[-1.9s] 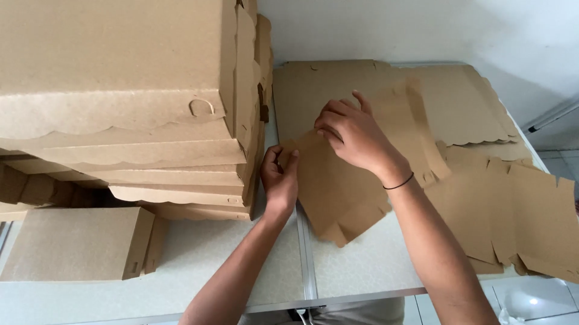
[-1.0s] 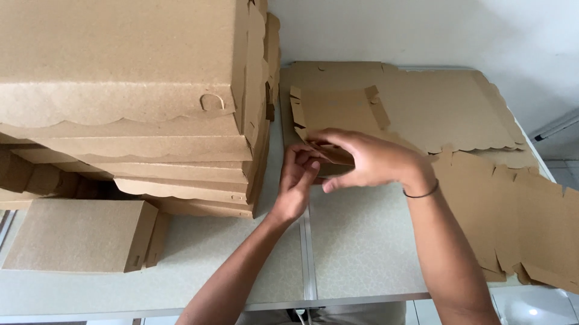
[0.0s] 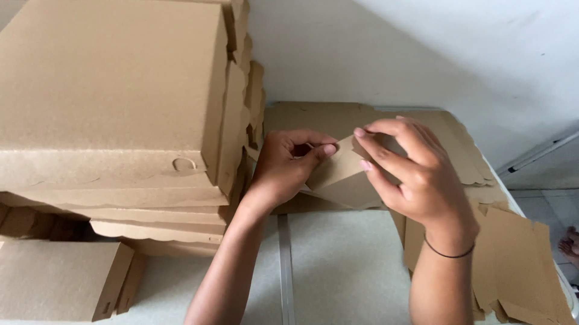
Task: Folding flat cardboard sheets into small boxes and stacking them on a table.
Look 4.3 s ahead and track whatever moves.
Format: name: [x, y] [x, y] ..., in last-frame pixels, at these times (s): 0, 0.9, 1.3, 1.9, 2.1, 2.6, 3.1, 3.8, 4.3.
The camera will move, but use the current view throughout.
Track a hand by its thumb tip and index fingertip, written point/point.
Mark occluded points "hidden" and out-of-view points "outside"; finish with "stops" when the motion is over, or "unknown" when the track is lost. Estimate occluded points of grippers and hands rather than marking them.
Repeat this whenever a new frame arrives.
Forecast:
small brown cardboard box blank: [342, 170] [331, 176] [338, 162] [350, 163] [353, 163] [369, 159] [396, 133] [352, 149] [347, 153]
left hand: [332, 146]/[337, 143] [332, 150]/[338, 154] [336, 143]/[342, 142] [349, 146]/[354, 148] [352, 147]/[355, 152] [358, 157]/[364, 160] [320, 131]/[323, 108] [341, 142]/[343, 140] [330, 141]/[320, 131]
right hand: [367, 153]/[357, 133] [358, 170]/[339, 164] [368, 158]/[364, 133] [372, 146]/[372, 125] [365, 147]/[368, 123] [437, 133]/[432, 88] [430, 121]/[457, 101] [349, 148]/[347, 130] [334, 169]/[343, 169]

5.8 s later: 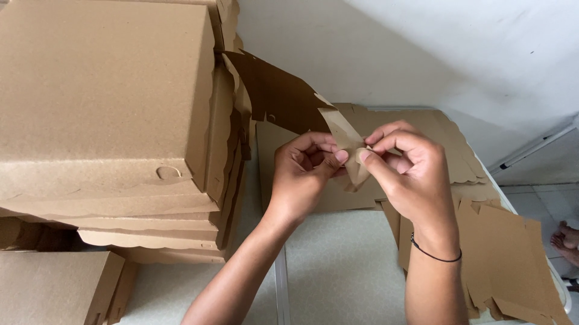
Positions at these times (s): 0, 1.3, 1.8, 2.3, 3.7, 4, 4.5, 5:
small brown cardboard box blank: [317, 122] [340, 158] [329, 165] [325, 179] [334, 135] [374, 114] [348, 158] [337, 144]
left hand: [343, 152]/[339, 144] [324, 163]/[337, 136] [324, 154]/[331, 142] [324, 158]/[330, 145] [330, 165]/[329, 142] [316, 150]/[306, 125] [352, 168]/[358, 154] [316, 142]/[313, 122]
right hand: [364, 155]/[371, 161] [352, 139]/[353, 128] [348, 145]/[340, 135] [343, 168]/[332, 158] [398, 139]/[396, 112] [433, 132]/[427, 109] [354, 179]/[355, 132] [346, 153]/[345, 152]

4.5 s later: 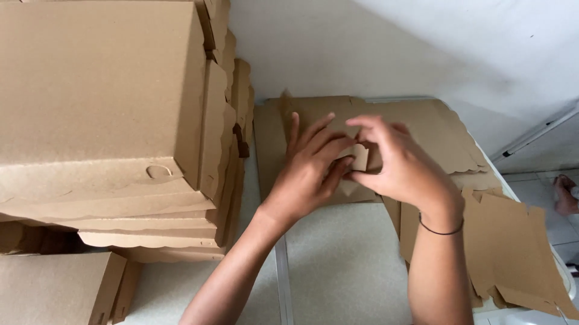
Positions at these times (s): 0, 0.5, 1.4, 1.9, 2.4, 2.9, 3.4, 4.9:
small brown cardboard box blank: [344, 152] [332, 137] [319, 132] [316, 134] [311, 131] [323, 122] [311, 144] [308, 154]
left hand: [349, 161]/[354, 147] [312, 136]/[308, 116] [319, 143]/[306, 111] [321, 146]/[299, 106] [314, 141]/[294, 103] [328, 151]/[298, 88] [320, 144]/[292, 88] [308, 142]/[309, 144]
right hand: [351, 172]/[350, 124] [341, 146]/[341, 145] [338, 136]/[343, 139] [333, 137]/[341, 136] [333, 154]/[325, 134] [345, 140]/[351, 141] [332, 201]/[318, 176] [342, 133]/[340, 132]

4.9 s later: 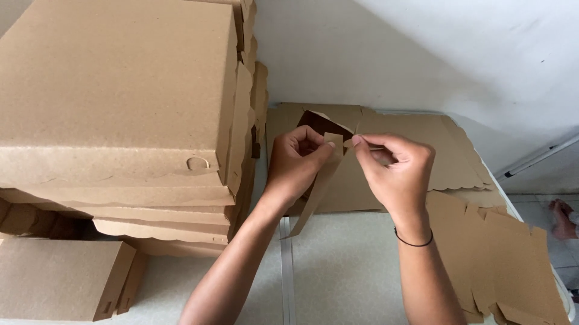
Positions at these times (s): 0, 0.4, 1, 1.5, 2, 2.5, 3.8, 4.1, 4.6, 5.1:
small brown cardboard box blank: [326, 158] [329, 141] [313, 136] [317, 119] [313, 114] [314, 118] [302, 139] [304, 141] [309, 141] [307, 134]
left hand: [326, 147]/[326, 149] [334, 147]/[332, 155] [355, 147]/[356, 152] [356, 144]/[359, 142] [351, 143]/[354, 141] [351, 142]/[351, 138] [339, 141]/[344, 138] [340, 142]/[343, 139] [345, 144]/[348, 142] [346, 146]/[350, 143]
right hand: [361, 139]/[360, 139] [362, 137]/[359, 132] [369, 139]/[364, 141] [369, 144]/[373, 148] [363, 144]/[369, 151] [359, 142]/[361, 148] [352, 135]/[354, 136] [352, 138]/[352, 140] [354, 144]/[352, 145] [354, 145]/[356, 150]

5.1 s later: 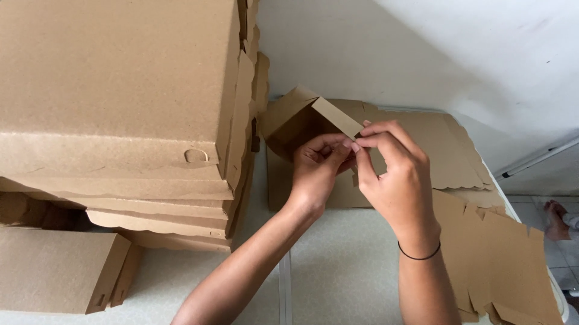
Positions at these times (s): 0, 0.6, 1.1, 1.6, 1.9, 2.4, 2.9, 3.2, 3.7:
small brown cardboard box blank: [309, 128] [306, 141] [307, 160] [307, 170] [303, 176] stops
left hand: [349, 142]/[354, 138] [352, 147]/[353, 140] [363, 155]/[365, 149] [354, 162]/[355, 157] [347, 167]/[346, 161] [346, 171]/[344, 162] [345, 172]/[344, 163] [348, 172]/[347, 171] [353, 169]/[354, 175]
right hand: [359, 141]/[360, 146] [360, 150]/[365, 146] [373, 162]/[370, 153] [364, 162]/[359, 150] [357, 165]/[350, 156] [356, 172]/[348, 158] [355, 169]/[350, 162] [356, 165]/[352, 164] [356, 166]/[355, 175]

